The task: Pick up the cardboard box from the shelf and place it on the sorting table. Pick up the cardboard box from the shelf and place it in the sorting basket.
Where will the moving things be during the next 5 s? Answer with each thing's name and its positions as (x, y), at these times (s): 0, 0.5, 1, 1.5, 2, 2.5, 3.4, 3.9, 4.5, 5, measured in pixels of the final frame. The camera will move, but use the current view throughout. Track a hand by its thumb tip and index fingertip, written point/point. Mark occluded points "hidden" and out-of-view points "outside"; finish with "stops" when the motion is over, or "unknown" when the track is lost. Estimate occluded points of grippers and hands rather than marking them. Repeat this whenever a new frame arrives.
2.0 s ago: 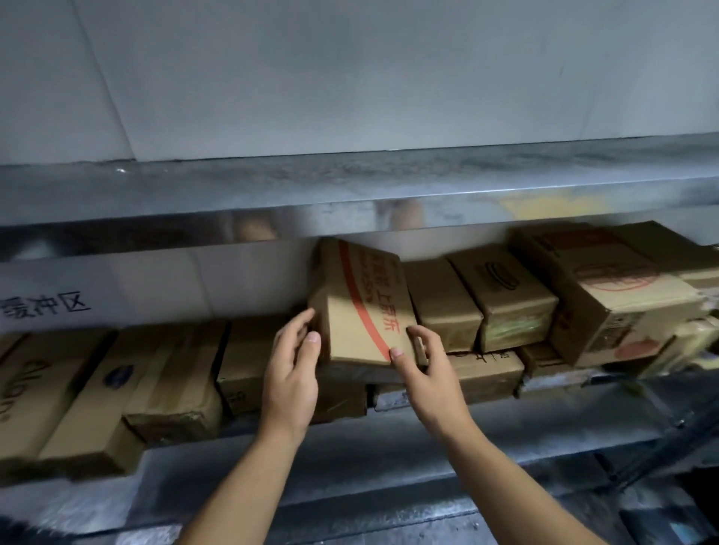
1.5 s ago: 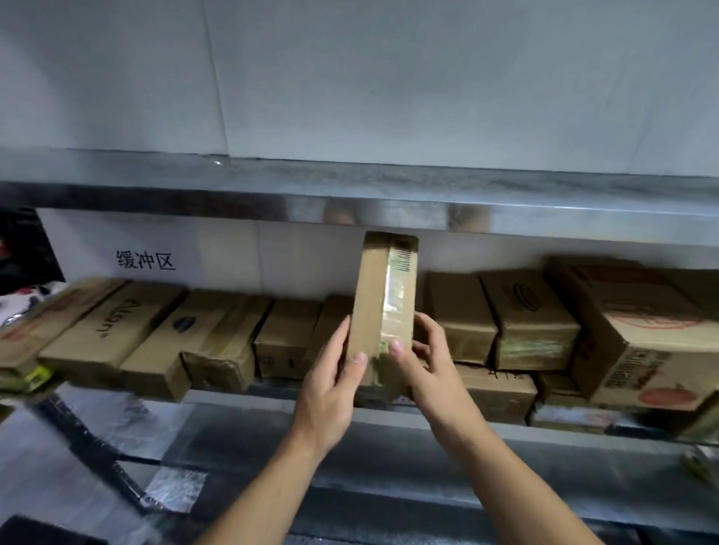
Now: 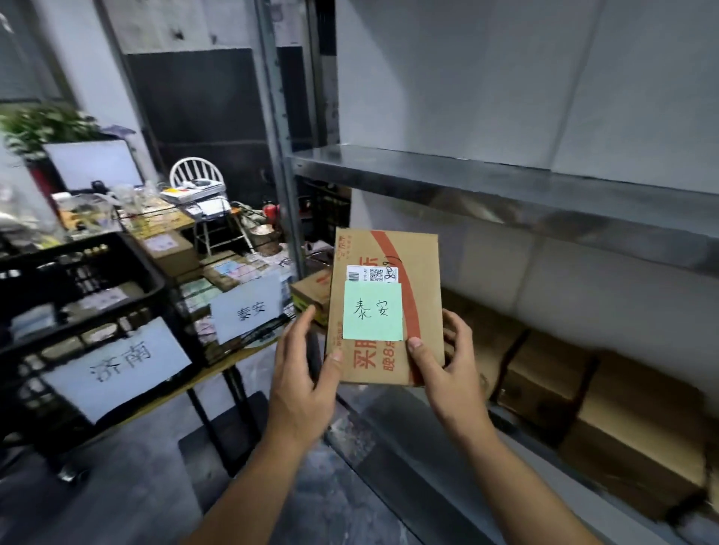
flat cardboard box with red stripe and green note: (385, 306) (246, 244) (204, 210) (214, 220) (216, 250) stops
left hand: (335, 348)/(313, 305) (170, 284)/(159, 256) (161, 252)/(153, 234) (166, 235)/(154, 225) (166, 232)/(155, 223) (163, 231)/(154, 222) (213, 238)/(220, 223) (362, 294)/(379, 266) (609, 445)/(648, 400) outside
right hand: (410, 337)/(439, 307) (269, 257)/(289, 237) (225, 213)/(240, 199) (227, 218)/(232, 210) (228, 246)/(233, 242) (226, 244)/(235, 243) (258, 249)/(275, 239) (413, 337)/(443, 325) outside outside

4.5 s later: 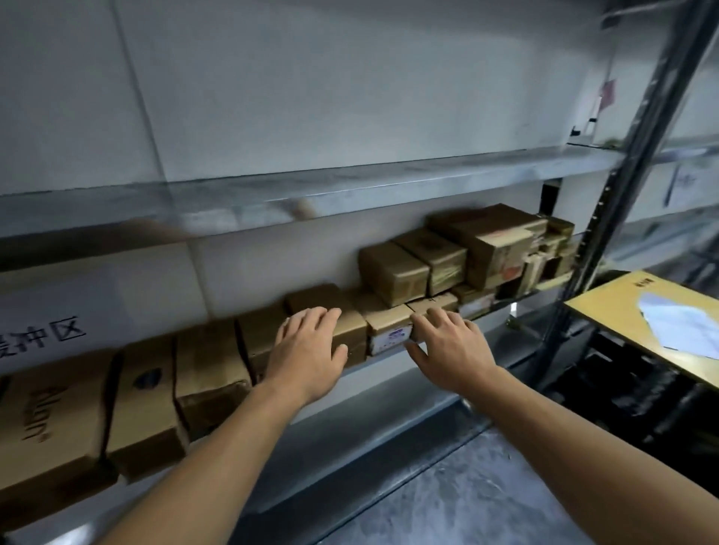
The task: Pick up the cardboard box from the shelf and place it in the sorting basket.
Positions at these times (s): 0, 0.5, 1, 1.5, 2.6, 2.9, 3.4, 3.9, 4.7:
small plain cardboard box with pink note: (393, 273) (393, 273) (394, 267) (405, 277) (198, 396) outside outside hidden hidden
left hand: (346, 337)/(338, 300) (399, 281)/(392, 257) (399, 289)/(392, 267) (430, 301)/(420, 265) (234, 437)/(162, 427) outside outside unknown
right hand: (403, 340)/(411, 315) (424, 296)/(430, 275) (426, 278)/(425, 261) (427, 281)/(421, 269) (264, 391)/(253, 345) (107, 515)/(77, 494) outside unknown

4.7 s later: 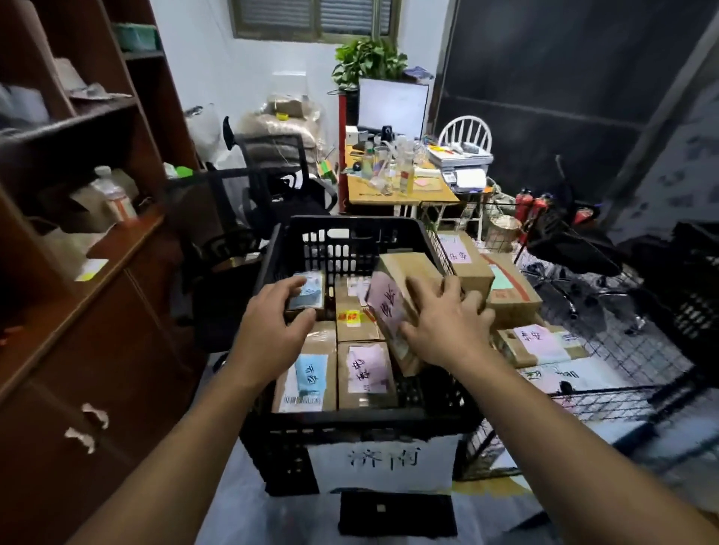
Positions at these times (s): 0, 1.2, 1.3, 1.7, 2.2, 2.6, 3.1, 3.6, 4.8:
small plain cardboard box with pink note: (408, 309) (355, 306) (355, 303) (372, 310) (365, 305) (371, 299) (374, 300) (378, 306) (389, 322)
left hand: (310, 310)/(304, 276) (321, 316)/(332, 296) (329, 330)/(343, 310) (338, 387)/(366, 370) (336, 385)/(371, 365) (361, 391)/(394, 377) (365, 395)/(394, 379) (367, 388)/(392, 379) (361, 383)/(391, 374)
right hand: (399, 315)/(412, 275) (388, 341)/(399, 319) (384, 337)/(400, 318) (391, 343)/(405, 321) (392, 342)/(404, 318) (393, 344)/(405, 314) (397, 346)/(406, 317) (403, 345)/(406, 319) (400, 367)/(411, 331)

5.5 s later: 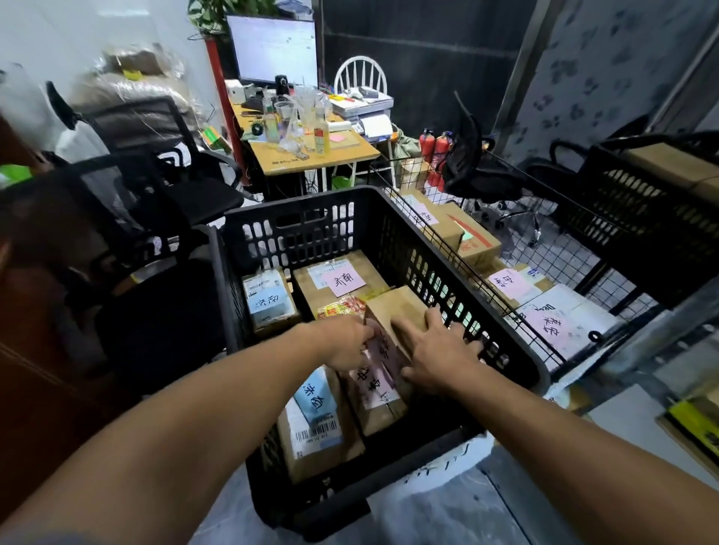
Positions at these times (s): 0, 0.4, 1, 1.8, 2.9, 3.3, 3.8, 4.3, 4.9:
small plain cardboard box with pink note: (402, 329) (402, 285) (338, 277) (269, 276) (274, 289) stops
left hand: (367, 356)/(371, 337) (348, 337)/(340, 315) (277, 310)/(261, 279) (242, 302)/(222, 278) (625, 439)/(640, 386) outside unknown
right hand: (399, 369)/(392, 319) (401, 297)/(404, 250) (339, 277)/(347, 257) (278, 276)/(284, 262) outside unknown

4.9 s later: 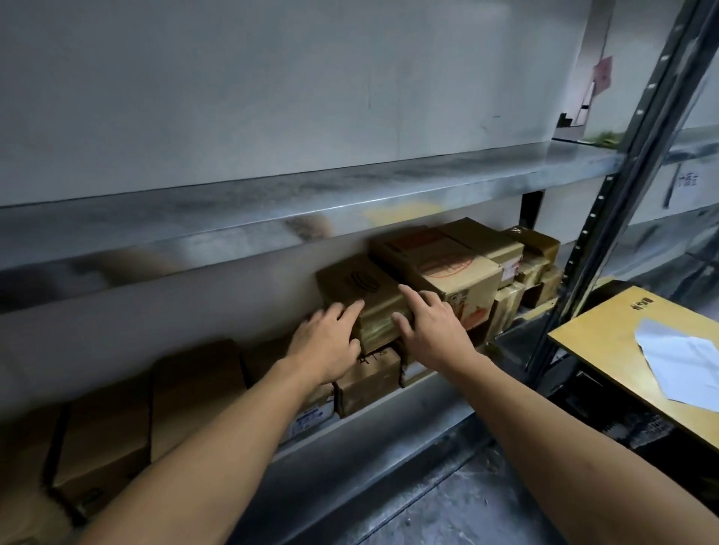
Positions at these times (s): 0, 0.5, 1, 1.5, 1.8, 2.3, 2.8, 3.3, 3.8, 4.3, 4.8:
taped cardboard box with black oval logo and green note: (363, 299) (372, 303) (373, 304) (357, 317) (296, 337) outside hidden hidden hidden hidden hidden
left hand: (359, 336)/(359, 295) (365, 334)/(356, 302) (345, 334)/(326, 313) (350, 354)/(331, 330) (273, 391)/(250, 368) outside unknown
right hand: (393, 313)/(401, 283) (396, 295)/(400, 282) (413, 306)/(404, 287) (381, 336)/(374, 301) (348, 342)/(339, 312) outside/(88, 459) unknown

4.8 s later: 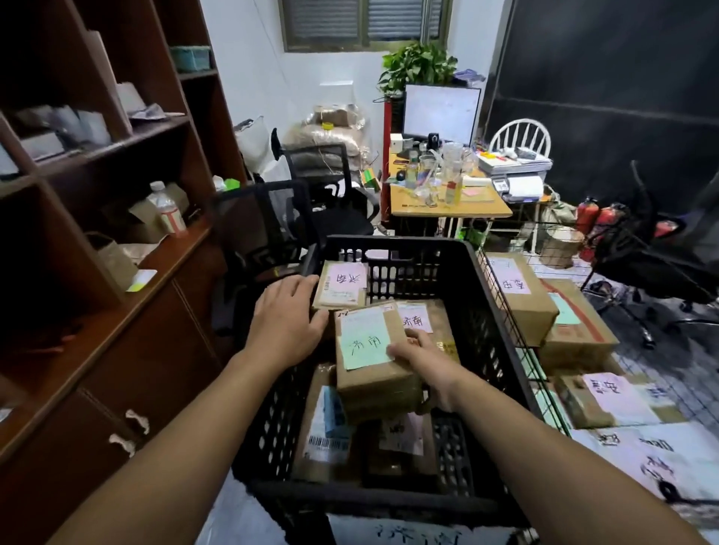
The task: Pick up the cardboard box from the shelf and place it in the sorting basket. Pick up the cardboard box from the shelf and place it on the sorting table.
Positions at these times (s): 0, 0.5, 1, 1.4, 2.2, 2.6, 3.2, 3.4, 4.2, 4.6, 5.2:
taped cardboard box with black oval logo and green note: (375, 358) (333, 370) (335, 371) (333, 373) (333, 373) hidden hidden hidden hidden hidden hidden
left hand: (325, 304)/(313, 270) (319, 315)/(302, 288) (323, 316)/(307, 287) (348, 320)/(342, 285) outside unknown
right hand: (389, 351)/(399, 333) (342, 379)/(363, 344) (348, 369)/(368, 342) (402, 351)/(419, 329) outside unknown

